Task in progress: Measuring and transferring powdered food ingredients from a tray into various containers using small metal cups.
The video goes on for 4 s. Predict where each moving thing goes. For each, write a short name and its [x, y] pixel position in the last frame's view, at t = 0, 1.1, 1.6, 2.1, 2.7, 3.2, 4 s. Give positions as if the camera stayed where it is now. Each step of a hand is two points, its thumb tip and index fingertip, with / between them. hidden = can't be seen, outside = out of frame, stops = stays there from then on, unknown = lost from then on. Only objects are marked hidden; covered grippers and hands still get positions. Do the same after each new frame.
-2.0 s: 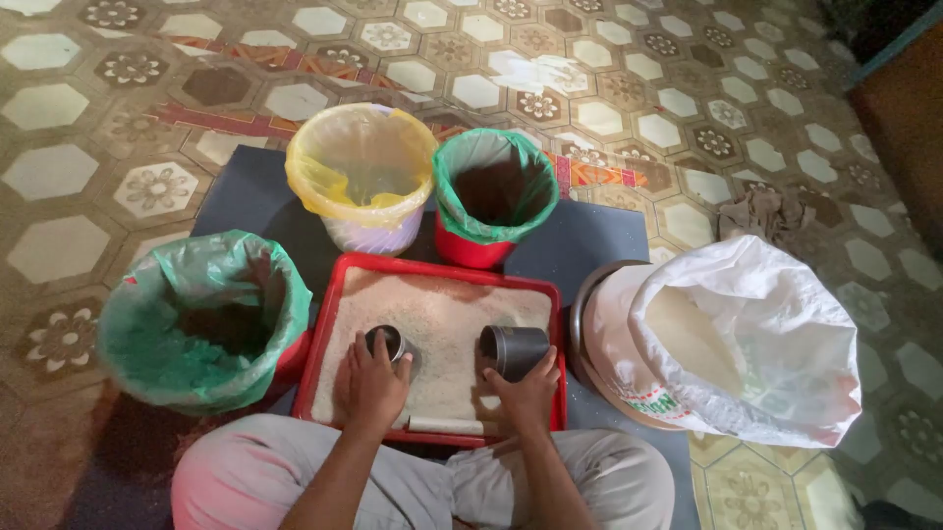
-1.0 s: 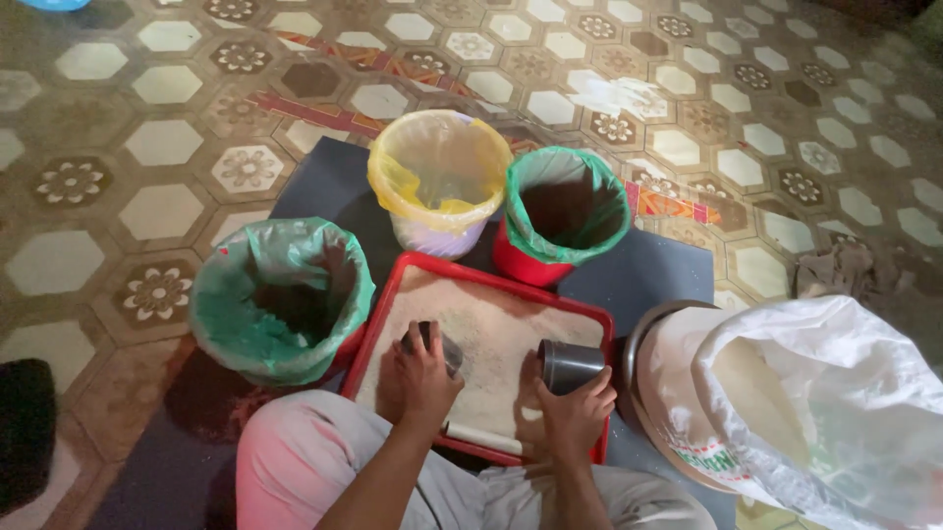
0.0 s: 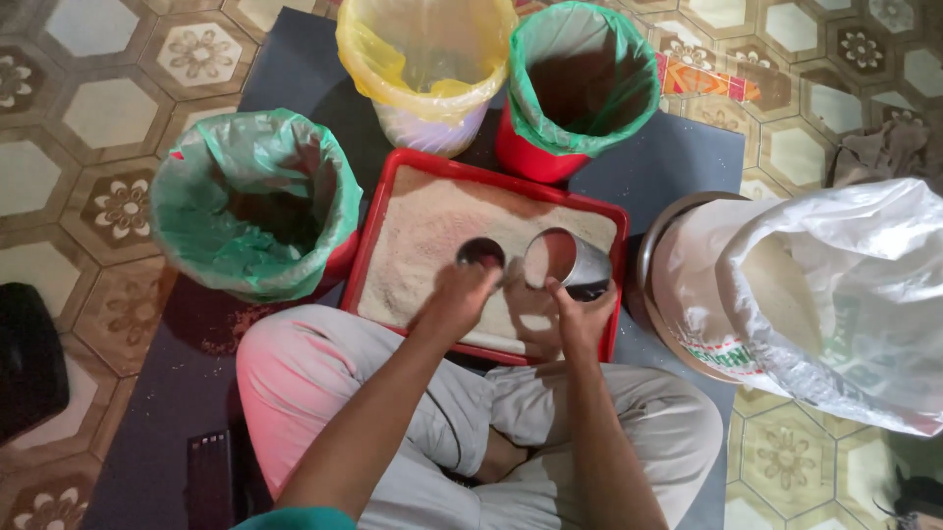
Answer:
small steel measuring cup: [480, 259] [498, 265] stops
large dark steel mug: [567, 264] [556, 252] [581, 280] [576, 259] [582, 251] [556, 277] [558, 261]
short white leveling pipe: [494, 343] [494, 343] [494, 343] [494, 343] [492, 320] [504, 281] [477, 247]
left hand: [492, 289]/[494, 274] [485, 289]/[494, 283] [494, 295]/[486, 286] [475, 342]/[469, 320] [483, 330]/[483, 317] [475, 306]/[478, 287] [467, 281]/[462, 268]
right hand: [551, 284]/[593, 282] [521, 293]/[604, 263] [546, 301]/[616, 274] [542, 284]/[615, 272] [534, 285]/[626, 268] [523, 307]/[586, 276] [521, 301]/[608, 270]

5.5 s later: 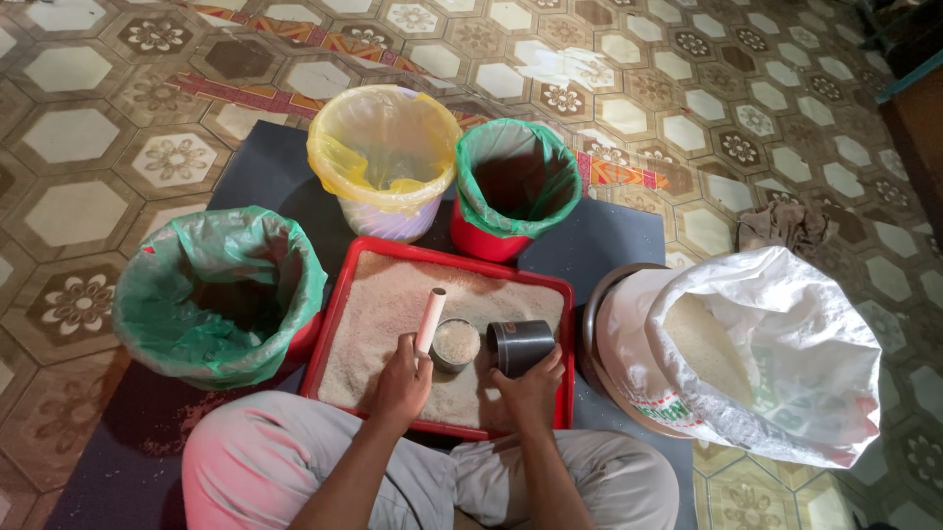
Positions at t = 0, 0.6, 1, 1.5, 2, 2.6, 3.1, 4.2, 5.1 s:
left hand: [424, 355]/[418, 342] [424, 355]/[419, 340] [424, 355]/[418, 341] [423, 354]/[417, 340] [423, 353]/[417, 341] [423, 355]/[417, 338] [427, 351]/[420, 332] [421, 347]/[410, 327] [463, 370]/[437, 318]

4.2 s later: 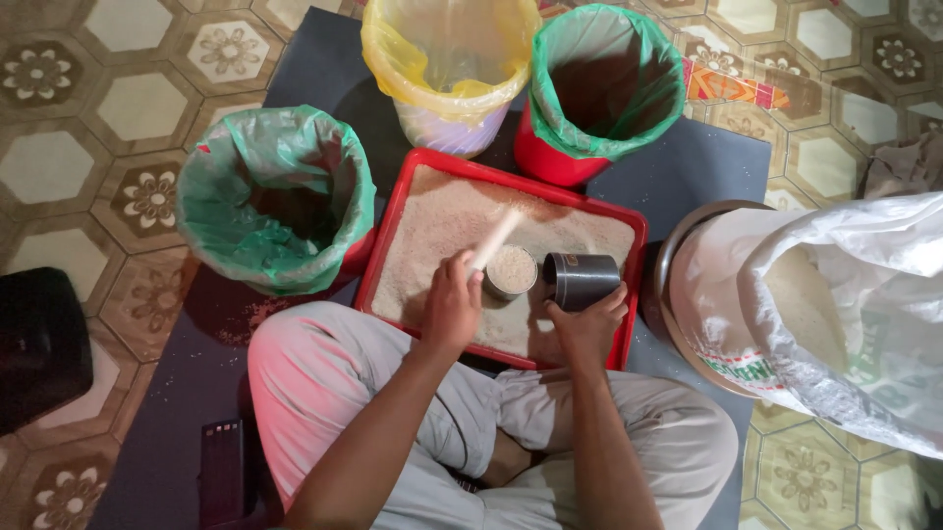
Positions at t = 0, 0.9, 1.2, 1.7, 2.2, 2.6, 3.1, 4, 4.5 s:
small steel measuring cup: [510, 274] [511, 275] [481, 235] [306, 162] [309, 168] [309, 174] [308, 174] [316, 177] [317, 178]
short white leveling pipe: [494, 241] hidden hidden [478, 325] stops
left hand: [480, 273]/[472, 251] [521, 301]/[500, 245] [503, 264]/[464, 200] [318, 159]/[233, 140] [277, 146]/[256, 148] [253, 146]/[263, 145] [251, 156]/[267, 154] [254, 151]/[276, 148] [256, 153]/[283, 151]

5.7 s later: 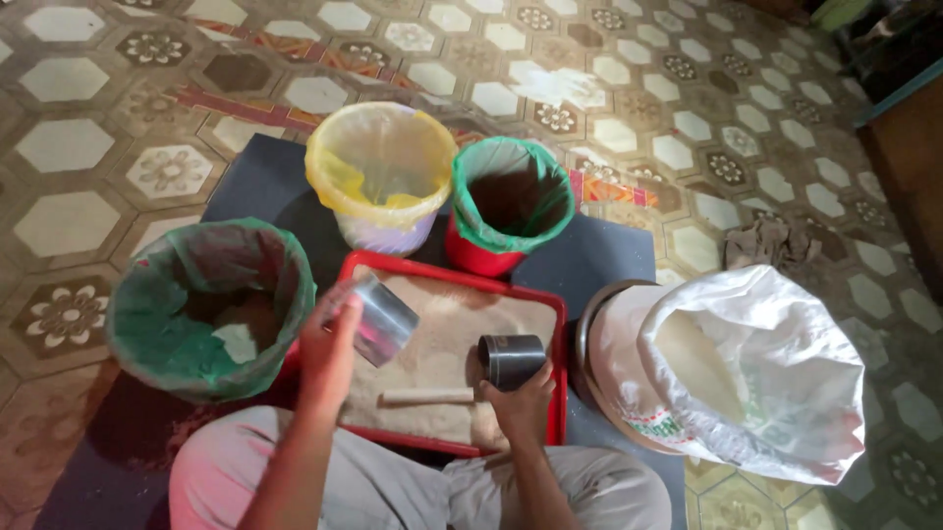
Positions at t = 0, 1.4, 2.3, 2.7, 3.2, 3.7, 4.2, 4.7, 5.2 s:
small steel measuring cup: [376, 319] [391, 363] [415, 366] [436, 359] [406, 354] [427, 361] [441, 360] [456, 358] [453, 358]
large dark steel mug: [511, 361] [509, 360] [468, 362] [504, 360] [509, 352] [517, 342] [523, 340] [514, 337] [506, 340]
left hand: [354, 305]/[355, 286] [405, 382]/[366, 333] [430, 384]/[386, 337] [446, 372]/[405, 337] [423, 370]/[420, 361] [446, 397]/[448, 360] [443, 397]/[435, 346] [445, 389]/[448, 362] [443, 391]/[441, 372]
right hand: [483, 386]/[545, 359] [481, 386]/[544, 360] [446, 395]/[498, 362] [516, 369]/[511, 377] [517, 365]/[523, 364] [500, 364]/[555, 352] [495, 370]/[565, 353] [481, 376]/[557, 348] [470, 383]/[545, 346]

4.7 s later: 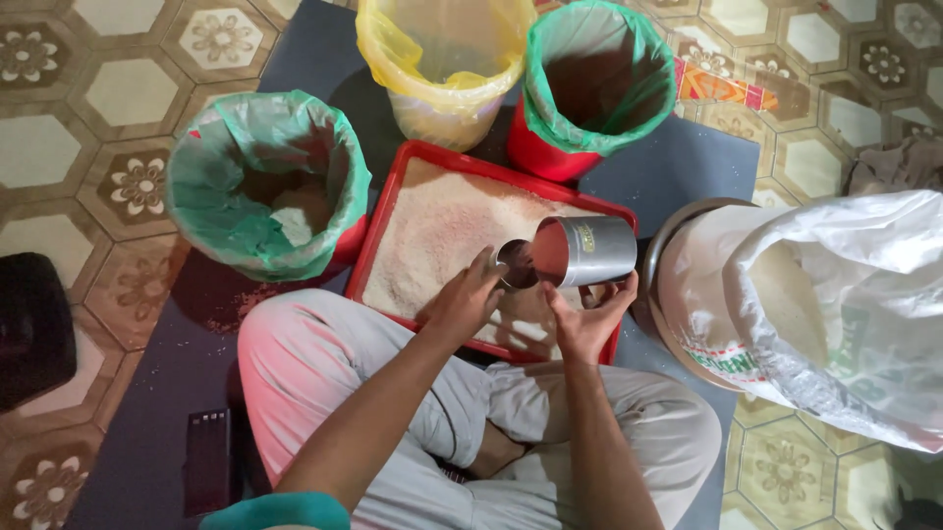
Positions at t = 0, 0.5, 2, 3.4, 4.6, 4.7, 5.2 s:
large dark steel mug: [584, 250] [573, 253] [567, 251] [570, 252] [573, 299] [569, 299] [584, 296]
left hand: [500, 294]/[505, 267] [497, 296]/[497, 277] [478, 319]/[480, 310] [490, 330]/[480, 319] [486, 303]/[467, 290] [493, 300]/[478, 289] [532, 306]/[518, 309]
right hand: [540, 287]/[631, 268] [527, 292]/[617, 265] [524, 295]/[612, 263] [533, 291]/[617, 268] [537, 320]/[600, 302] [535, 320]/[600, 300] [552, 314]/[615, 299]

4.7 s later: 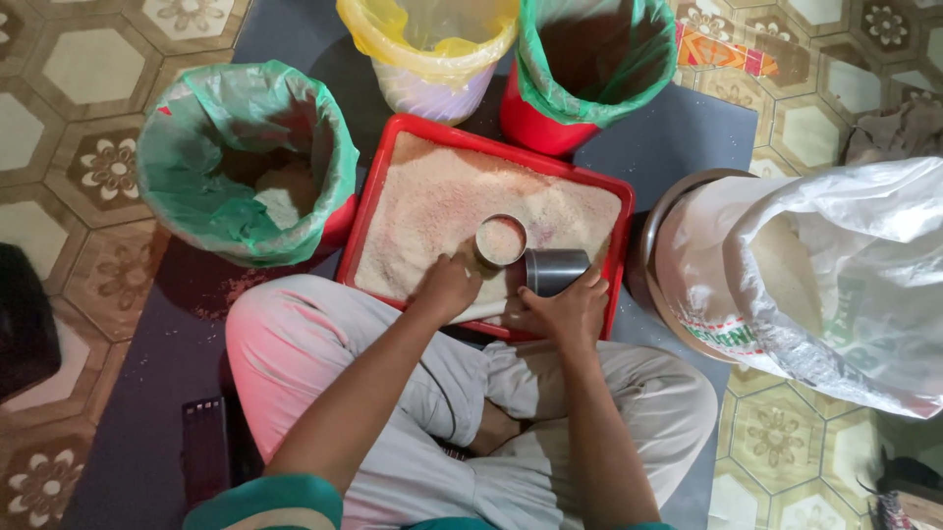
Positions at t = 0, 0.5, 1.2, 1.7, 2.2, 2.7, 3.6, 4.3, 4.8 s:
large dark steel mug: [557, 271] [572, 267] [594, 227] [569, 204] [560, 255] [580, 216] [615, 242] [606, 241] [597, 241]
short white leveling pipe: [480, 312] [480, 312] [480, 312] [480, 312] [480, 312] [485, 280] [462, 218] [496, 291] [492, 289]
left hand: [479, 274]/[463, 262] [518, 279]/[504, 282] [479, 308]/[482, 282] [469, 309]/[472, 301] [453, 293]/[459, 278] [455, 296]/[465, 269] [458, 242]/[449, 223] [476, 294]/[469, 263] [513, 255]/[482, 202]
right hand: [522, 293]/[588, 271] [540, 286]/[604, 269] [552, 255]/[644, 246] [532, 244]/[615, 211] [523, 281]/[592, 254] [534, 257]/[631, 224] [571, 274]/[667, 266] [572, 262]/[649, 267] [565, 263]/[638, 264]

